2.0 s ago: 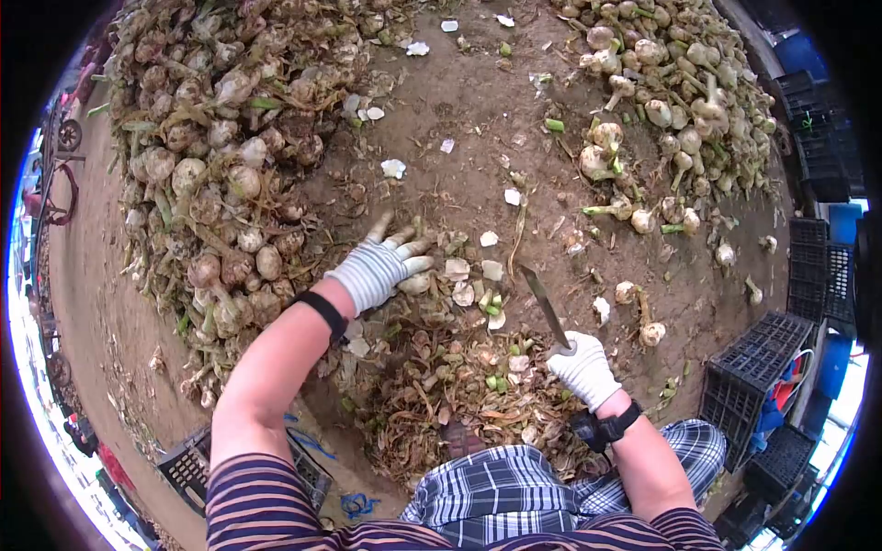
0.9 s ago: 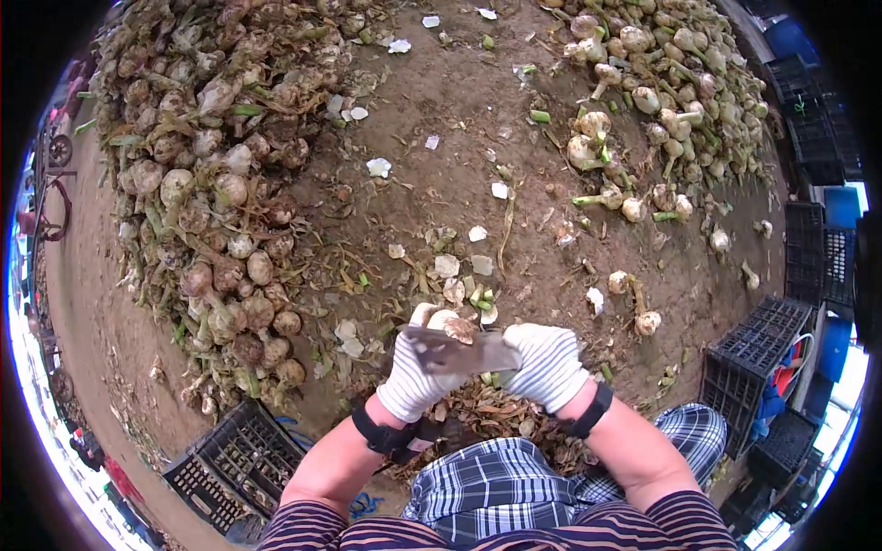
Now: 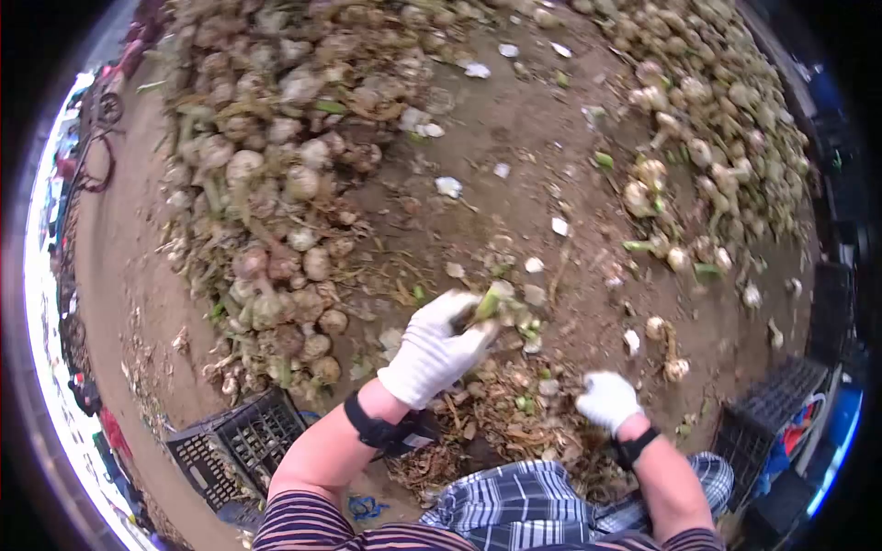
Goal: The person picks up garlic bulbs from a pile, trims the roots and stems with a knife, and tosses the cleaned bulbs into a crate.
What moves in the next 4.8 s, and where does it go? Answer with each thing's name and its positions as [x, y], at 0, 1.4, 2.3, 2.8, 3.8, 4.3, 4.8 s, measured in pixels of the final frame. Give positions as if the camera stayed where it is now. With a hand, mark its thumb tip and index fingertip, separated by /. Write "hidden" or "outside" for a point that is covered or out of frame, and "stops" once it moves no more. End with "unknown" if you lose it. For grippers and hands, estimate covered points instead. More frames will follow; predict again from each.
broad-bladed knife: hidden [488, 373] [547, 321] [560, 328] [578, 338] [529, 360] [552, 351]
brownish garlic bulb: hidden [490, 337] [463, 325] [666, 227] hidden hidden hidden
pale garlic bulb: [317, 262] [317, 262] [317, 262] [317, 262] [409, 303] [475, 331] [512, 406]
left hand: [509, 338]/[503, 300] [495, 354]/[496, 316] [468, 327]/[472, 301] [549, 291]/[527, 190] [357, 287]/[363, 242] [495, 364]/[478, 300] [535, 439]/[533, 362]
right hand: [574, 391]/[580, 389] [548, 385]/[549, 380] [549, 378]/[551, 379] [552, 382]/[551, 381] [586, 381]/[591, 382] [564, 380]/[570, 374] [580, 380]/[582, 374]

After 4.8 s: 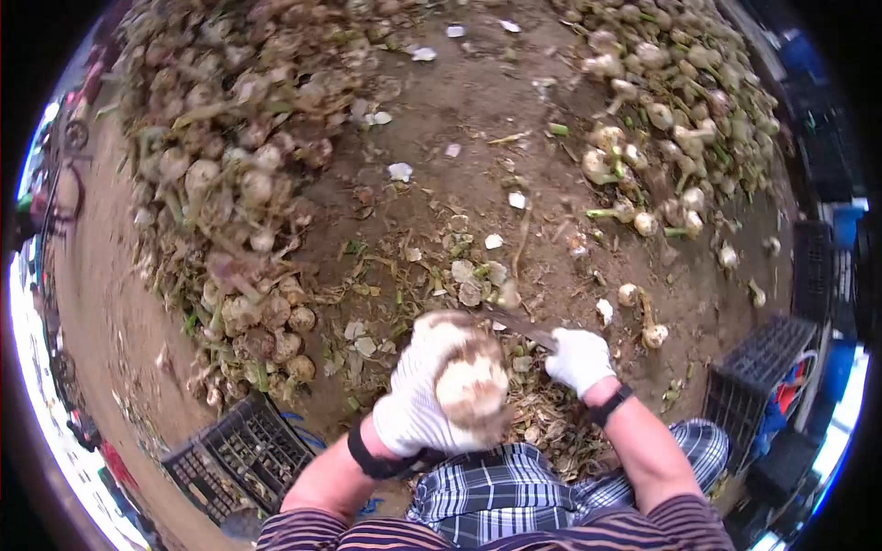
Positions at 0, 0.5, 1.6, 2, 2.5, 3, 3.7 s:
broad-bladed knife: [521, 326] [517, 265] [538, 297] [536, 296] [458, 350] [473, 358] [511, 269]
pale garlic bulb: [471, 386] [405, 273] hidden hidden hidden hidden hidden
tan garlic bulb: hidden hidden [357, 293] [365, 295] [425, 305] [461, 334] [422, 292]
left hand: [502, 418]/[487, 338] [430, 275]/[416, 258] [383, 322]/[390, 316] [375, 317]/[334, 285] [449, 338]/[412, 279] [485, 375]/[462, 331] [417, 294]/[428, 282]
right hand: [553, 354]/[555, 348] [492, 333]/[494, 333] [530, 352]/[534, 348] [533, 350]/[536, 349] [517, 367]/[519, 358] [510, 367]/[506, 354] [484, 336]/[488, 335]

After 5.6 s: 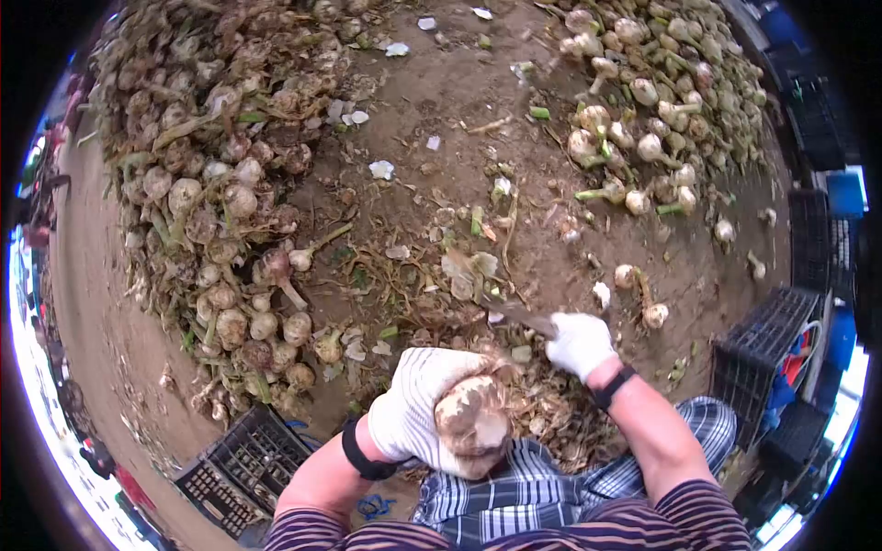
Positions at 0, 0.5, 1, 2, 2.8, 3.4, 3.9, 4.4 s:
broad-bladed knife: [521, 318] [473, 324] [518, 299] hidden [522, 289] [537, 289] [471, 317] [479, 344]
brownish garlic bulb: [473, 417] [417, 306] [434, 343] [397, 315] [589, 145] hidden hidden hidden
small long-stemmed garlic bulb: [299, 259] [299, 259] [299, 259] [299, 259] [299, 259] [353, 268] [405, 290] [449, 324]
left hand: [477, 389]/[484, 337] [441, 340]/[410, 273] [452, 346]/[451, 305] [411, 329]/[403, 315] [392, 236]/[400, 176] [353, 273]/[311, 264] [415, 302]/[403, 267] [466, 348]/[452, 320]
right hand: [547, 345]/[548, 335] [521, 351]/[526, 344] [547, 331]/[549, 322] [558, 350]/[562, 346] [538, 339]/[543, 337] [543, 341]/[549, 340] [519, 338]/[518, 326] [518, 353]/[518, 342]

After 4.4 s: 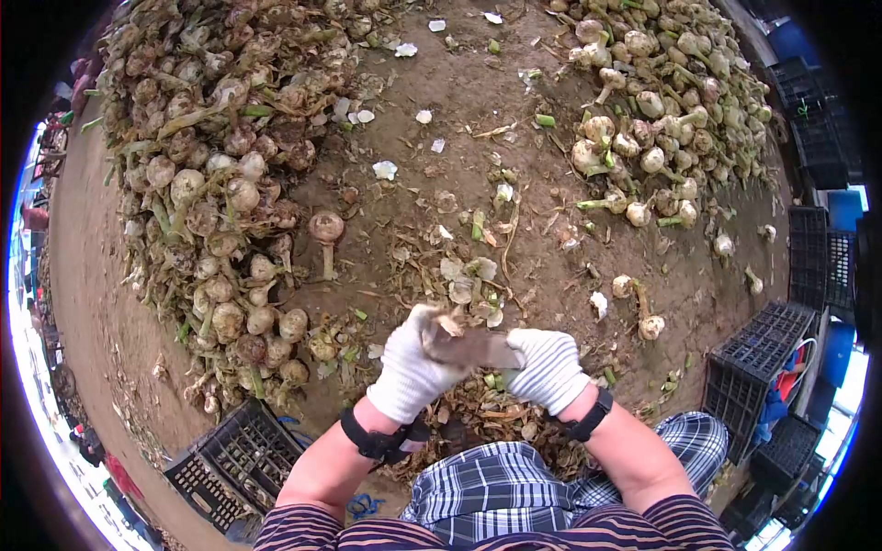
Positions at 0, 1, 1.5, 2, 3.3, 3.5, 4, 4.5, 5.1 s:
broad-bladed knife: [475, 349] [514, 318] [463, 307] [489, 309] [542, 298] [518, 289] [488, 286] [512, 291] [509, 290]
small long-stemmed garlic bulb: [446, 328] [698, 111] hidden hidden hidden hidden hidden hidden hidden
purplish garlic bulb: [325, 227] [325, 227] [398, 269] [451, 348] [640, 188] stops
cream garlic bulb: [262, 267] [262, 267] [262, 267] [262, 267] [262, 267] [262, 267] [262, 267] [346, 258] [391, 282]
left hand: [463, 352]/[450, 324] [491, 201]/[434, 125] [407, 274]/[394, 238] [469, 375]/[467, 318] [301, 255]/[261, 244] [301, 266]/[271, 252] [256, 321]/[231, 305] [305, 278]/[278, 252] [187, 441]/[154, 424]
right hand: [514, 359]/[514, 349] [502, 361]/[507, 362] [512, 331]/[514, 324] [525, 344]/[530, 340] [529, 356]/[533, 354] [519, 352]/[520, 349] [495, 347]/[493, 343] [515, 345]/[517, 343] [511, 342]/[514, 340]

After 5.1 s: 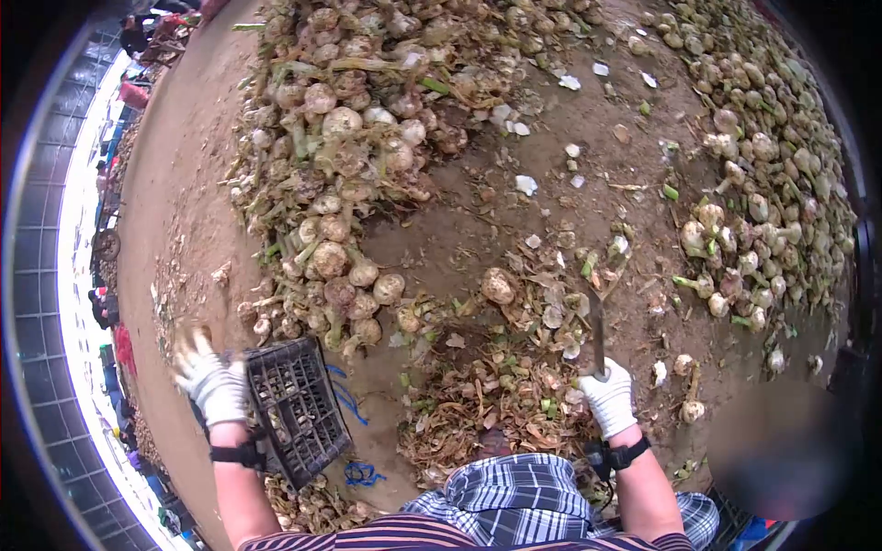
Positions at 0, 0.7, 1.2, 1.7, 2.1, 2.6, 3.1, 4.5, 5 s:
broad-bladed knife: [597, 331] [543, 351] [571, 337] [583, 334] [596, 335] [610, 336] [600, 329] [616, 330] [578, 359]
cream garlic bulb: [499, 285] [520, 302] [524, 362] [513, 330] [512, 340] [751, 263] hidden hidden hidden
tan garlic bulb: hidden hidden hidden hidden hidden hidden [464, 301] [520, 294] [523, 325]
left hand: [239, 349]/[212, 321] [536, 332]/[528, 281] [548, 374]/[541, 325] [524, 326]/[529, 300] [531, 346]/[534, 334] [415, 321]/[433, 273] [461, 324]/[470, 310] [543, 325]/[533, 275] [538, 336]/[541, 312]
right hand: [581, 377]/[584, 376] [580, 381]/[583, 372] [592, 379]/[594, 372] [582, 379]/[583, 376] [590, 391]/[597, 388] [603, 382]/[602, 383] [596, 379]/[598, 379] [608, 378]/[609, 379] [574, 377]/[583, 380]

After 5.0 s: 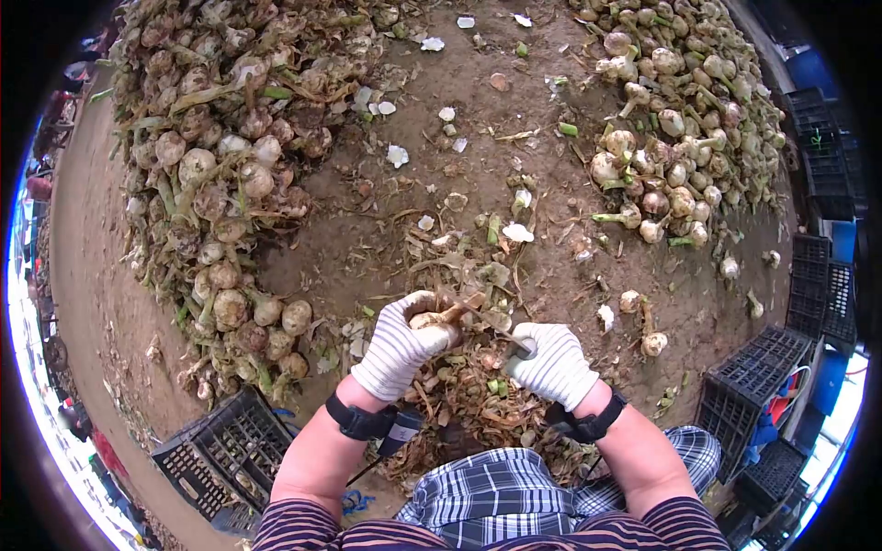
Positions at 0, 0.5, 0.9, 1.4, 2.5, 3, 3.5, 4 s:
broad-bladed knife: [507, 337] [544, 294] [473, 334] [454, 364] [520, 295] [531, 284] [458, 356] [533, 322]
tan garlic bulb: [430, 324] [708, 179] hidden hidden hidden hidden hidden hidden
round garlic bulb: [296, 317] [337, 306] [373, 296] [451, 333] [642, 132] hidden hidden hidden
pale garlic bulb: [267, 311] [267, 311] [267, 311] [267, 311] [267, 311] [324, 288] [437, 316] [451, 373]
left hand: [450, 331]/[447, 302] [338, 324]/[314, 261] [401, 330]/[369, 272] [475, 379]/[455, 320] [474, 312]/[503, 232] [328, 291]/[322, 286] [456, 354]/[445, 294] [470, 397]/[462, 330]
right hand: [508, 358]/[520, 357] [546, 343]/[549, 344] [518, 355]/[521, 349] [506, 363]/[507, 354] [512, 349]/[511, 345] [533, 338]/[536, 341] [518, 367]/[520, 359] [557, 351]/[562, 346]

